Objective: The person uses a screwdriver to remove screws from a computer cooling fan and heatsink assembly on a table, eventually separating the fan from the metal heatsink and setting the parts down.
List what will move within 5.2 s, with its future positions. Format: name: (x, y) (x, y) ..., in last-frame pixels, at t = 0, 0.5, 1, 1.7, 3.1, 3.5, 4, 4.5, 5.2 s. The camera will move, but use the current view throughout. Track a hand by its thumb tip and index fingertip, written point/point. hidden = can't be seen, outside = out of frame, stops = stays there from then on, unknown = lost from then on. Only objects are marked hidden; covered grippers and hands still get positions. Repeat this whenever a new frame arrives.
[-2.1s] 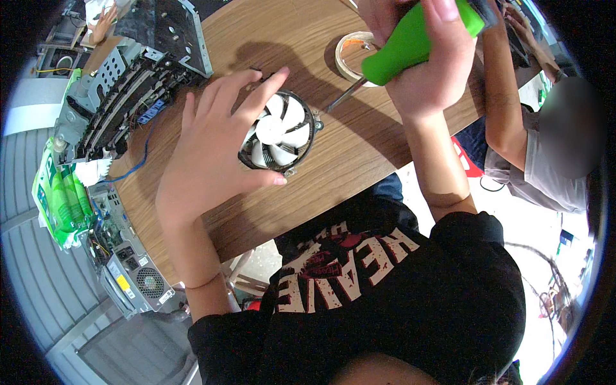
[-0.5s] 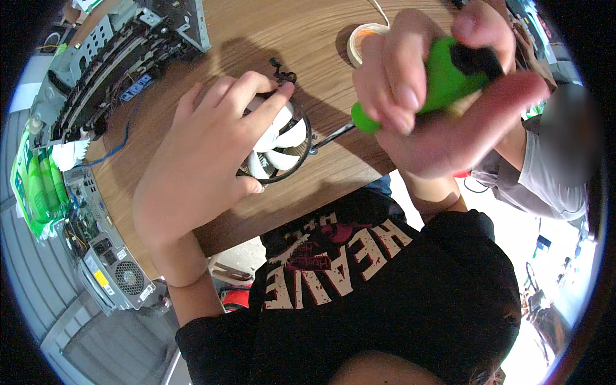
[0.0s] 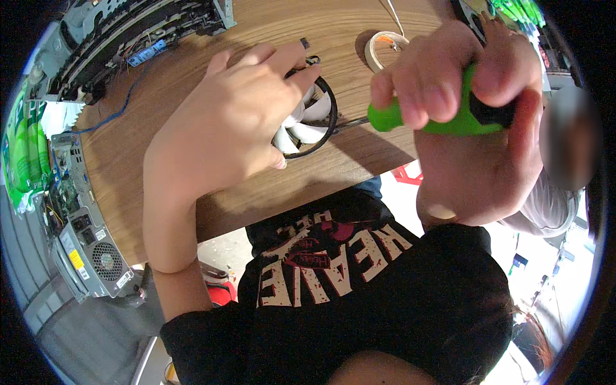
green-handled screwdriver: (428, 111) (448, 144) (418, 85) (420, 84) (405, 80) (437, 81) (490, 88) (446, 41) (444, 84)
left hand: (276, 153)/(298, 88) (276, 141)/(304, 83) (267, 153)/(309, 78) (268, 157)/(300, 91) (273, 156)/(315, 79) (273, 153)/(311, 71) (274, 153)/(320, 70) stops
right hand: (559, 138)/(485, 109) (546, 234)/(478, 225) (543, 53)/(455, 0) (551, 91)/outside (520, 101)/outside (550, 150)/(471, 4) (568, 120)/(554, 61) (481, 26)/(475, 26) (445, 87)/(451, 78)

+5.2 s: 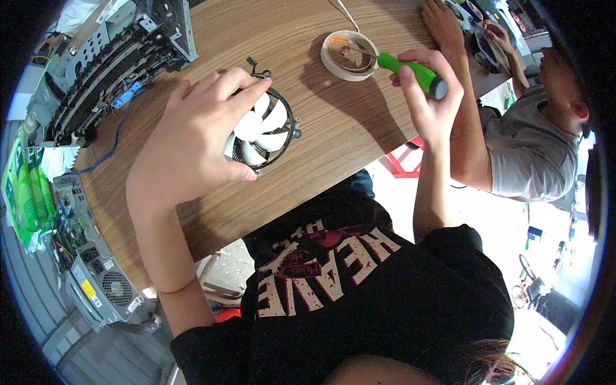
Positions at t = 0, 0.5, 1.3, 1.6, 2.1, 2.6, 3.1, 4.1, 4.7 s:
green-handled screwdriver: (399, 66) (410, 76) (411, 104) (407, 104) (375, 86) (329, 78) (356, 96) (367, 82) (341, 50)
black cooling fan with white blades: (250, 126) (254, 117) (259, 121) stops
left hand: (241, 170)/(266, 81) (251, 173)/(268, 73) (251, 167)/(273, 79) (253, 165)/(274, 78) (254, 167)/(271, 81) (256, 171)/(267, 95) (255, 164)/(260, 98) (260, 172)/(271, 93) (260, 161)/(271, 86)
right hand: (401, 69)/(405, 59) (427, 77)/(422, 67) (465, 97)/(437, 82) (470, 101)/(439, 84) (400, 66)/(382, 40) (413, 177)/outside (547, 86)/(478, 94) outside/(346, 3) (499, 38)/outside

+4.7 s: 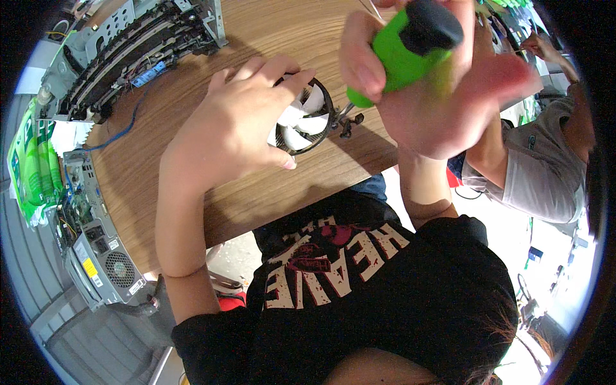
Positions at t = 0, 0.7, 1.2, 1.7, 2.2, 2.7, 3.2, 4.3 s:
green-handled screwdriver: (395, 58) (382, 48) (388, 50) (403, 49) (476, 60) (433, 39) (468, 90) (425, 116)
black cooling fan with white blades: (291, 113) (290, 112) (289, 112) (290, 111) (288, 113) (289, 112) (291, 108) (123, 86)
left hand: (285, 152)/(305, 80) (284, 154)/(303, 84) (277, 160)/(304, 77) (284, 158)/(308, 73) (281, 160)/(308, 72) (284, 161)/(310, 71) (279, 156)/(314, 67) (73, 116)/(100, 51)
right hand: (531, 71)/outside (489, 10)/outside (482, 17)/outside (475, 22)/outside (557, 79)/(535, 46) (458, 13)/(458, 17) (510, 76)/(500, 73) (455, 82)/(444, 83)

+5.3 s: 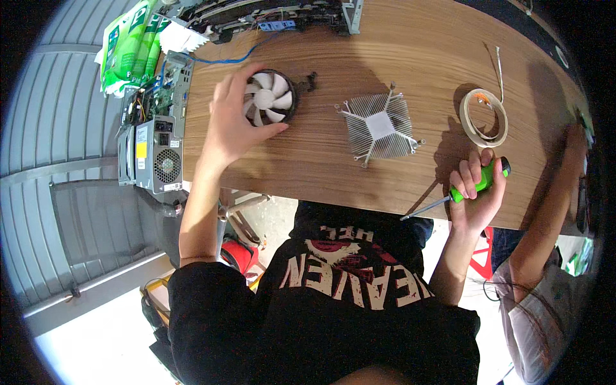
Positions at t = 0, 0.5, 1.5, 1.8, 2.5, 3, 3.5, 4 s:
black cooling fan with white blades: (265, 99) (275, 103) (247, 81) (279, 102) (248, 92) (262, 100) (272, 104) (275, 88)
left hand: (279, 124)/(258, 65) (285, 138)/(255, 73) (200, 109)/(236, 76) (198, 119)/(300, 57) (287, 119)/(166, 88) (307, 138)/(149, 105) (317, 158)/(153, 106) (288, 112)/(230, 73)

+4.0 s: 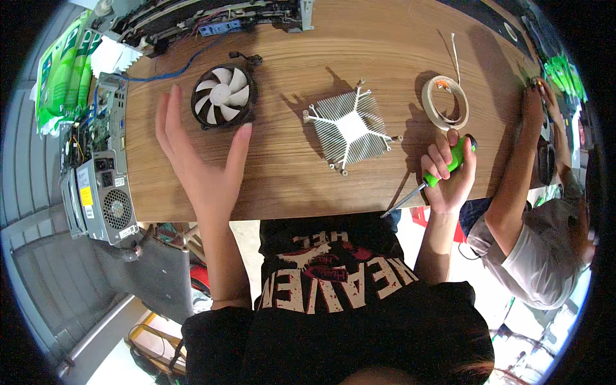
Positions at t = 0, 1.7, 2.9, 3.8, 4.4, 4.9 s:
green-handled screwdriver: (435, 175) (436, 138) (503, 182) (494, 162) (490, 139) (472, 129)
finned metal heatsink: (351, 127) (358, 134) stops
left hand: (245, 125)/(176, 89) (359, 177)/(310, 92) (353, 173)/(308, 89) (348, 170)/(308, 90) (348, 155)/(327, 97) (426, 141)/(426, 118)
right hand: (470, 141)/(456, 143) (508, 148)/(495, 169) (570, 227)/(546, 226) (560, 180)/(551, 186) (569, 131)/(537, 44) (554, 142)/(554, 76)

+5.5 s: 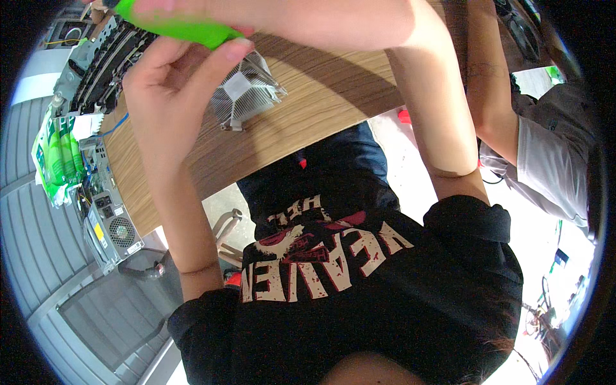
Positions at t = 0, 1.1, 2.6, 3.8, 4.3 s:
green-handled screwdriver: (197, 29) (206, 22) outside outside (193, 28)
left hand: (239, 52)/(229, 26) (233, 56)/(225, 22) (286, 95)/(278, 92) (289, 85)/(286, 73) (310, 70)/(313, 25)
right hand: (169, 54)/outside (188, 17)/outside outside (181, 78)/outside (147, 76)/(148, 20)

